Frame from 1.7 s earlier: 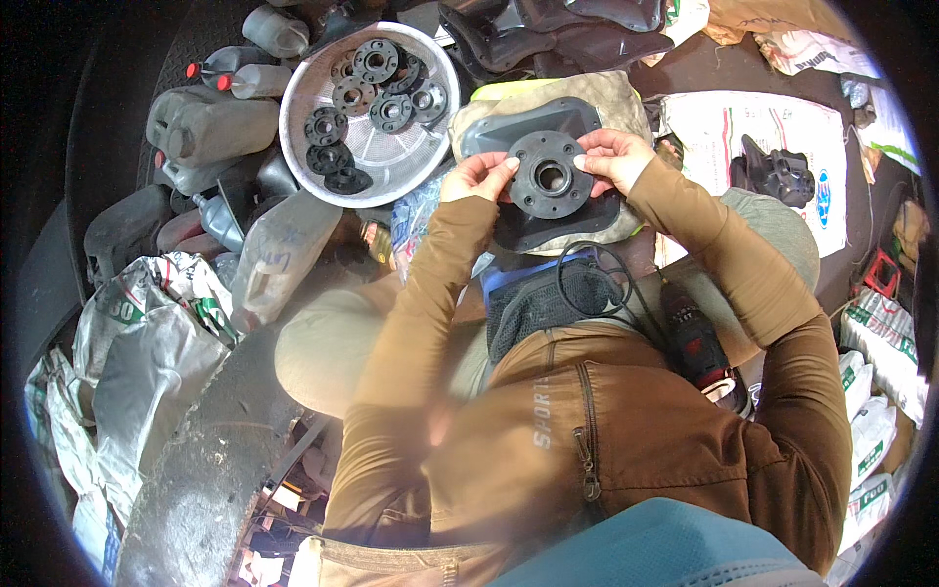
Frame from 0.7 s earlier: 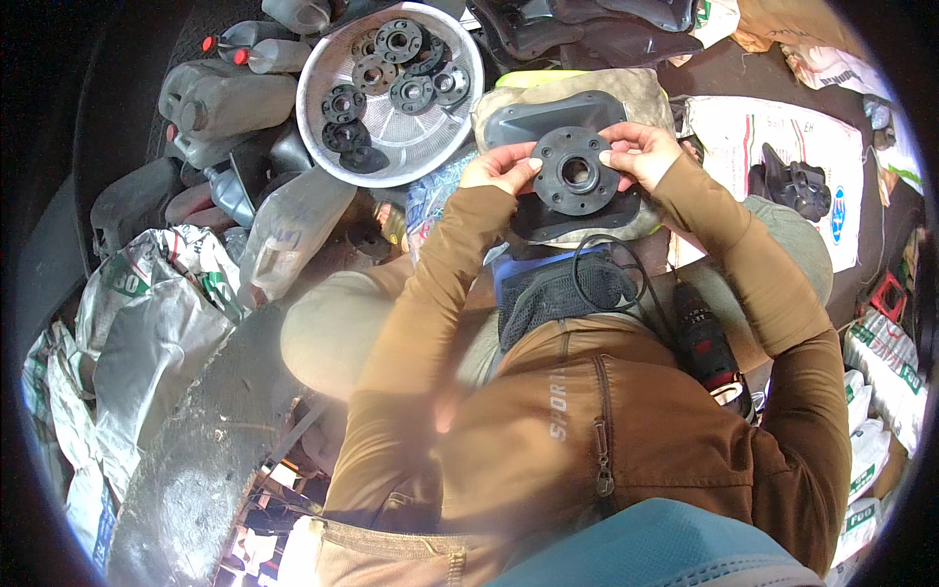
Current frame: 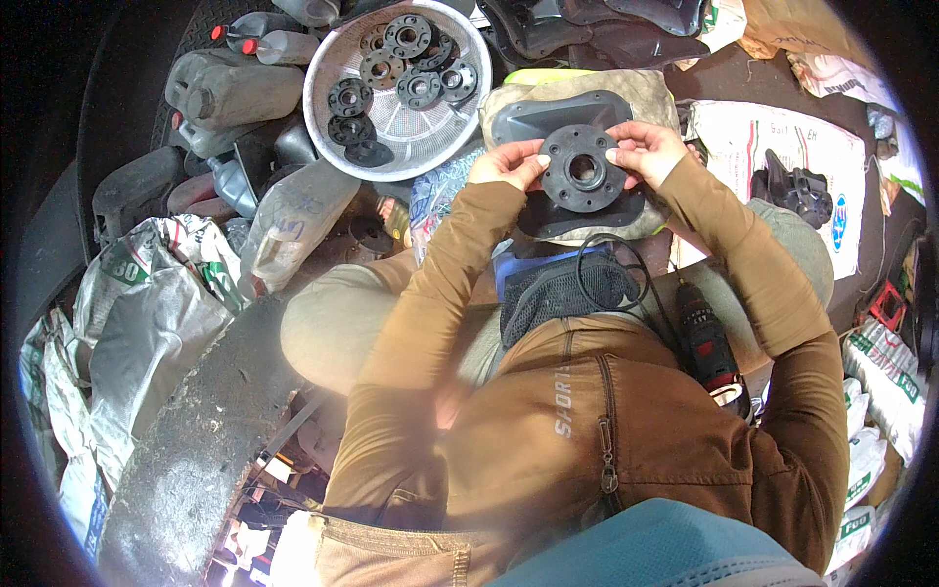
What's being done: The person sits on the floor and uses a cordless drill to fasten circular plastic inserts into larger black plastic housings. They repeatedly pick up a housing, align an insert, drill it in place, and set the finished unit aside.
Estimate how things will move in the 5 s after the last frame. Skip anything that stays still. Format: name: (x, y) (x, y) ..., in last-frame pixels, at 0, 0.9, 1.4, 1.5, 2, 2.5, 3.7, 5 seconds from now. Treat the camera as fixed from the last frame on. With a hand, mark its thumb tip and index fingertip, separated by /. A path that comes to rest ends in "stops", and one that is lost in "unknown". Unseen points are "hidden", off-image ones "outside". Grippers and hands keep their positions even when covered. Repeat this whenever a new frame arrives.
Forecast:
blue and red cordless drill: (707, 346) (707, 346) (696, 360) (698, 356) (827, 354) (753, 179) (717, 138) (713, 120)
left hand: (548, 160)/(549, 148) (511, 127)/(473, 100) (530, 157)/(474, 96) (538, 154)/(485, 95) (615, 199)/(556, 101) (620, 193)/(584, 114) (621, 189)/(591, 115) (623, 190)/(594, 115)
right hand: (605, 156)/(599, 138) (727, 117)/(718, 94) (692, 381)/(718, 357) (694, 377)/(715, 356) (774, 411)/(779, 391) (754, 272)/(746, 235) (745, 218)/(721, 168) (743, 201)/(725, 164)

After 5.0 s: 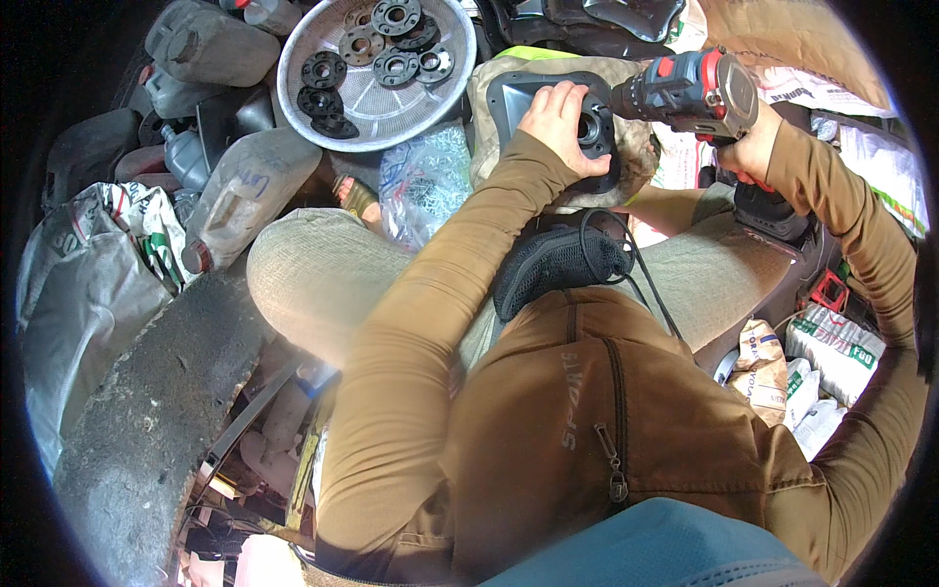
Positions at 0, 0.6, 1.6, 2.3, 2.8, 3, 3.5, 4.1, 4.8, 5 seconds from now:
blue and red cordless drill: (695, 92) (691, 105) (688, 106) (683, 112) (729, 267) (721, 267) (720, 281) (720, 282) (769, 289) (793, 297)
small silver screw: hidden hidden hidden hidden hidden hidden hidden hidden (640, 148) (642, 175)
left hand: (605, 157)/(586, 88) (607, 159)/(585, 89) (606, 159)/(585, 90) (604, 157)/(582, 88) (480, 74)/(466, 56) (549, 112)/(544, 101) (599, 69)/(585, 58) (599, 85)/(590, 72) (630, 159)/(641, 127) (625, 177)/(638, 159)
right hand: (722, 155)/(705, 128) (713, 154)/(690, 128) (706, 143)/(678, 115) (741, 182)/(716, 139) (724, 315)/(722, 277) (716, 314)/(717, 274) (713, 320)/(717, 284) (714, 324)/(717, 287) (741, 337)/(750, 299) (754, 349)/(759, 316)

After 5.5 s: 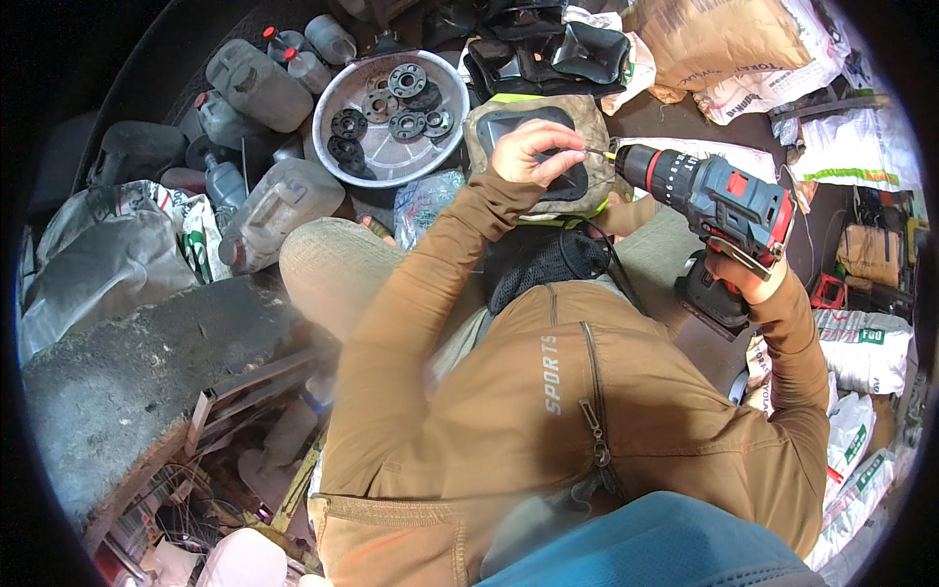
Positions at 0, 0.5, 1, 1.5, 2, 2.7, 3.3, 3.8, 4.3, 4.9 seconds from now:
blue and red cordless drill: (731, 201) (728, 199) (674, 142) (601, 95) (592, 91) (592, 90) (596, 94) (598, 99) stops
small silver screw: (593, 151) (593, 152) (566, 132) hidden hidden hidden hidden hidden hidden hidden
left hand: (578, 160)/(579, 149) (578, 158)/(583, 146) (518, 164)/(497, 100) (548, 184)/(527, 126) (548, 181)/(529, 127) (531, 175)/(526, 117) (550, 176)/(534, 127) stops
right hand: (718, 264)/(706, 236) (721, 262)/(705, 228) (693, 198)/(671, 148) (634, 134)/(620, 123) (626, 122)/(608, 111) (630, 123)/(609, 107) (628, 122)/(600, 96) (627, 122)/(598, 97) (621, 121)/(592, 95) (586, 128)/(560, 107)

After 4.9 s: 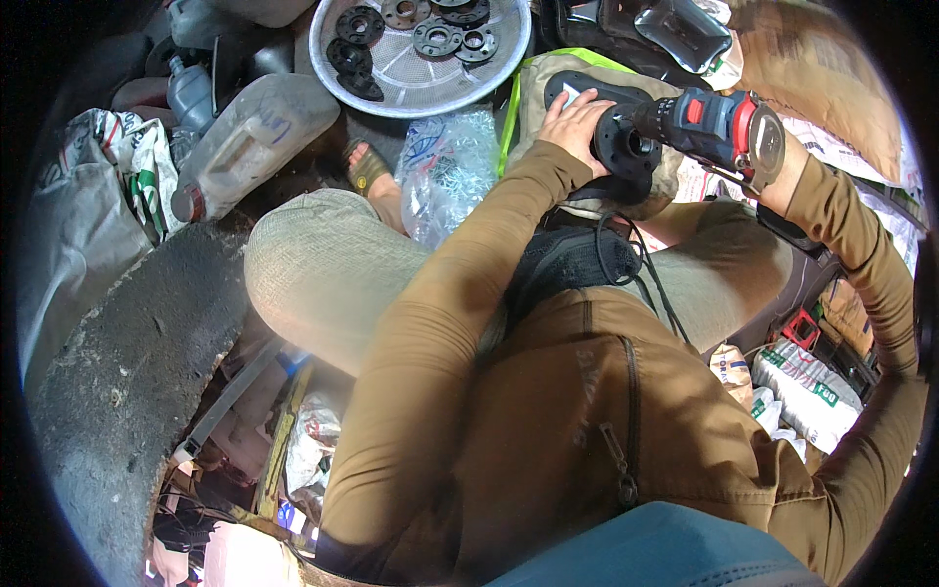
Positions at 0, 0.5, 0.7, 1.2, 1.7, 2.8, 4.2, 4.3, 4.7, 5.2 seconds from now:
blue and red cordless drill: (719, 131) (713, 124) (723, 132) (713, 136) (713, 107) (761, 137) (757, 283) (754, 280) (759, 287) (763, 281)
left hand: (618, 166)/(614, 105) (613, 163)/(606, 106) (620, 164)/(617, 107) (618, 165)/(613, 100) (616, 160)/(611, 96) (602, 165)/(612, 89) (491, 72)/(481, 65) (430, 146)/(428, 138) (452, 152)/(446, 146) (429, 164)/(426, 160)
right hand: (688, 150)/(667, 110) (682, 141)/(660, 102) (699, 158)/(681, 115) (717, 187)/(706, 143) (724, 160)/(720, 129) (765, 211)/(754, 174) (743, 321)/(734, 302) (743, 318)/(733, 298) (748, 327)/(743, 310) (746, 319)/(740, 304)

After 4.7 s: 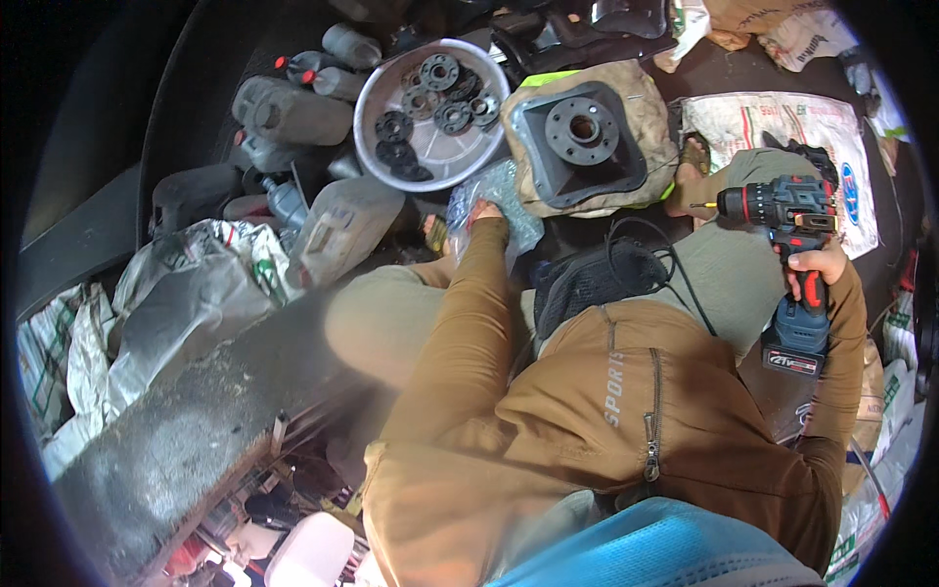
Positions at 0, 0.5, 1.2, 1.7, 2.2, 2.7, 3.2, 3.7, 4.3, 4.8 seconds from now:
blue and red cordless drill: (786, 207) (781, 196) (789, 272) (783, 280) (702, 119) (684, 121) (780, 154) (777, 191) (734, 165) (642, 70)
small silver screw: hidden hidden hidden (554, 169) (517, 119) (512, 101) (559, 137) (584, 147) (577, 147) (557, 110)
left hand: (495, 212)/(491, 210) (480, 229)/(478, 227) (475, 235)/(472, 228) (551, 183)/(547, 171) (516, 122)/(518, 111) (494, 107)/(495, 88) (555, 147)/(559, 135) (568, 161)/(569, 147) (566, 156)/(568, 144) (551, 126)/(550, 110)
right hand: (793, 260)/(784, 244) (782, 251)/(773, 237) (791, 330)/(789, 290) (781, 347)/(781, 301) (722, 181)/(730, 180) (712, 169)/(715, 157) (771, 238)/(762, 225) (763, 288)/(755, 261) (754, 228)/(720, 185) (693, 155)/(667, 114)

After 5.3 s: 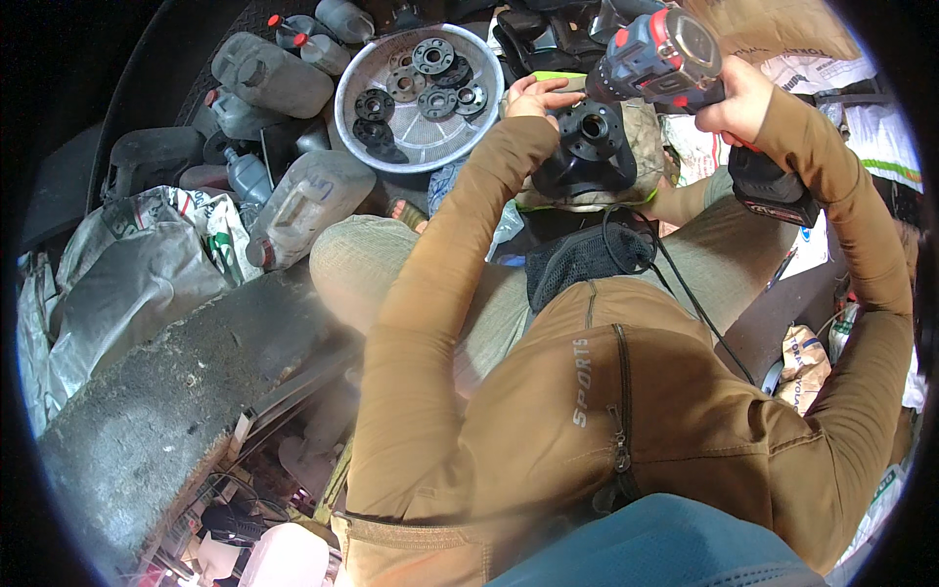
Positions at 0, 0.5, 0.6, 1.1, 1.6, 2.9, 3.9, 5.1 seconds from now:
blue and red cordless drill: (657, 59) (627, 74) (628, 75) (645, 82) (646, 90) (756, 226) (757, 227) (753, 236)
left hand: (542, 118)/(580, 102) (541, 136)/(572, 114) (548, 139)/(575, 111) (600, 162)/(579, 108) (604, 163)/(582, 109) (456, 221)/(454, 219) (469, 210)/(468, 208) (623, 119)/(619, 110)
right hand: (703, 118)/(684, 88) (672, 117)/(656, 98) (670, 117)/(654, 100) (686, 115)/(655, 94) (680, 112)/(651, 96) (766, 272)/(751, 240) (765, 271)/(759, 245) (763, 281)/(756, 250)

